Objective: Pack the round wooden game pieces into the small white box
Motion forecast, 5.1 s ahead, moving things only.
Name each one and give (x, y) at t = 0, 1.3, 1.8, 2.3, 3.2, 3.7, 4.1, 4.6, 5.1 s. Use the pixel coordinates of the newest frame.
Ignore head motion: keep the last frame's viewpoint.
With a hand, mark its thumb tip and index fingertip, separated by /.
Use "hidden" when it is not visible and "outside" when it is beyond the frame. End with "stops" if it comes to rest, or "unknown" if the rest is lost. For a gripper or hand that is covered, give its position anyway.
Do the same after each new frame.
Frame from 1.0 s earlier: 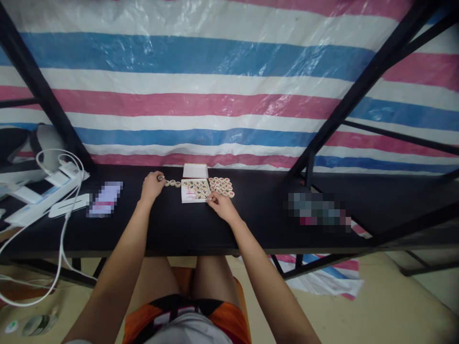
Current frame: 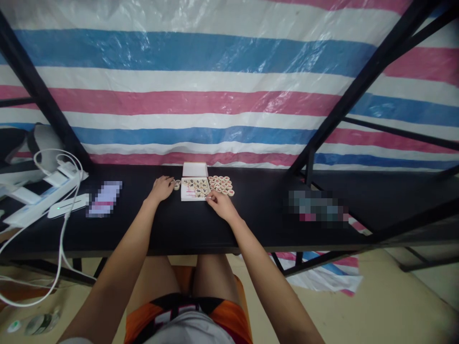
round wooden game piece: hidden hidden hidden hidden (191, 191) (184, 185) (170, 186) stops
left hand: (174, 182)/(174, 178) (168, 181)/(172, 183) (194, 194)/(195, 196) (194, 194)/(195, 193) (192, 191)/(195, 190) (187, 188)/(188, 182) (176, 191)/(172, 191) (174, 189)/(173, 188) (177, 185)/(178, 186)

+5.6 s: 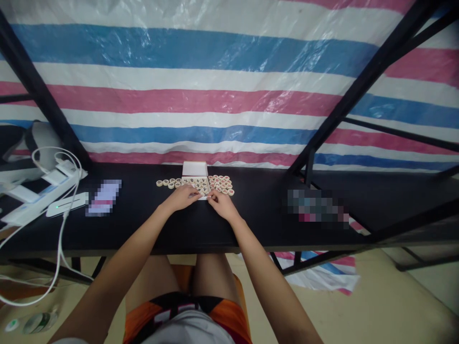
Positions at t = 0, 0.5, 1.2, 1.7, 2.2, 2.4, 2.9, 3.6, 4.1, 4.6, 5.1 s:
round wooden game piece: hidden (196, 192) (182, 185) (166, 182) (165, 187) stops
round wooden game piece: hidden hidden hidden hidden hidden hidden hidden hidden hidden (195, 190) (183, 184)
left hand: (201, 196)/(201, 197) (202, 195)/(201, 197) (187, 185)/(190, 185) (171, 186)/(172, 184) (166, 191)/(167, 191) (166, 190)/(167, 191) (167, 185)/(168, 187) (195, 192)/(197, 192) (195, 189)/(198, 189) (197, 192)/(197, 192) (190, 184)/(189, 184)

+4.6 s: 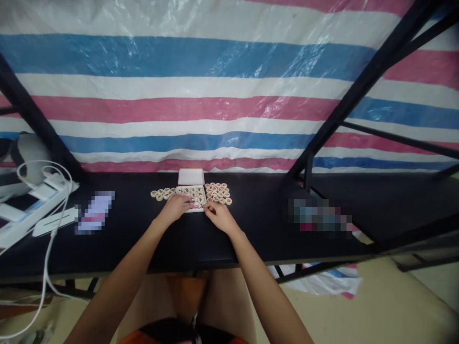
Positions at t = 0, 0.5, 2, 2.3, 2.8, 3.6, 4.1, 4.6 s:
round wooden game piece: (191, 202) (179, 197) (145, 196) hidden hidden hidden hidden hidden
left hand: (193, 205)/(193, 204) (185, 198)/(185, 197) (149, 197)/(150, 192) (169, 195)/(165, 185) (175, 198)/(173, 189) (166, 190)/(168, 187) (172, 202)/(166, 186) (175, 200)/(170, 189)

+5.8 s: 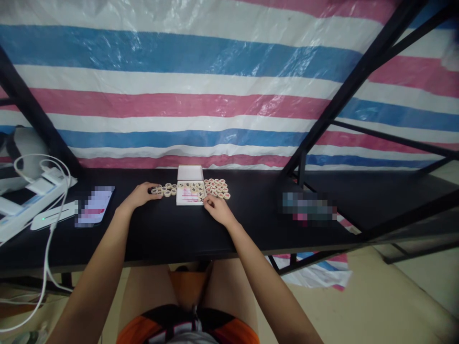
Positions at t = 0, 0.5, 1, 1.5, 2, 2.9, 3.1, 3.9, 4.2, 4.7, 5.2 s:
left hand: (162, 196)/(161, 186) (162, 195)/(160, 187) (164, 189)/(162, 184) (164, 191)/(165, 188) (159, 189)/(162, 186) (174, 194)/(171, 182) (174, 194)/(171, 182) (188, 198)/(184, 197) (190, 197)/(193, 190) (185, 187)/(187, 183) (177, 187)/(181, 182)

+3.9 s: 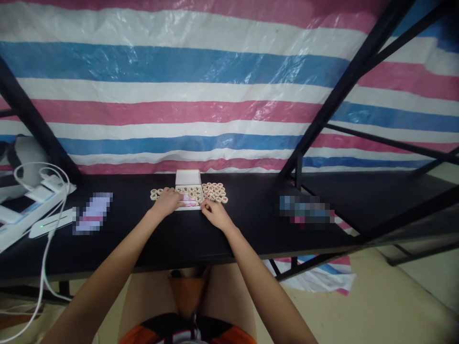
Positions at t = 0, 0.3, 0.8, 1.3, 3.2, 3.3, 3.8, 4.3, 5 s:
left hand: (184, 203)/(181, 202) (187, 202)/(190, 195) (182, 192)/(184, 188) (173, 192)/(178, 187) (177, 204)/(179, 205) (177, 204)/(179, 205) (178, 204)/(180, 206) (187, 208)/(187, 209) (192, 213)/(196, 208)
right hand: (203, 208)/(200, 210) (203, 208)/(200, 210) (203, 208)/(200, 209) (204, 209)/(200, 210) (185, 221)/(178, 216) (194, 204)/(189, 204) (190, 212)/(191, 210) (192, 212)/(191, 209) (201, 208)/(198, 207)

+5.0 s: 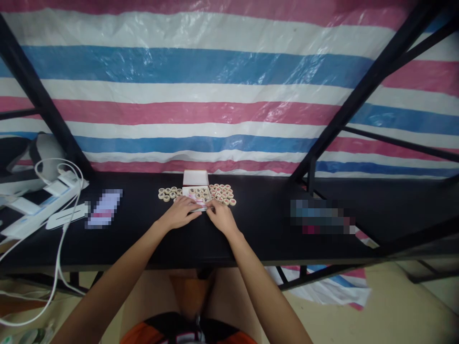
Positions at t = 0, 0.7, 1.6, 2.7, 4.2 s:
left hand: (200, 213)/(204, 208) (200, 211)/(202, 209) (175, 202)/(181, 198) (174, 203)/(174, 205) (185, 202)/(185, 203)

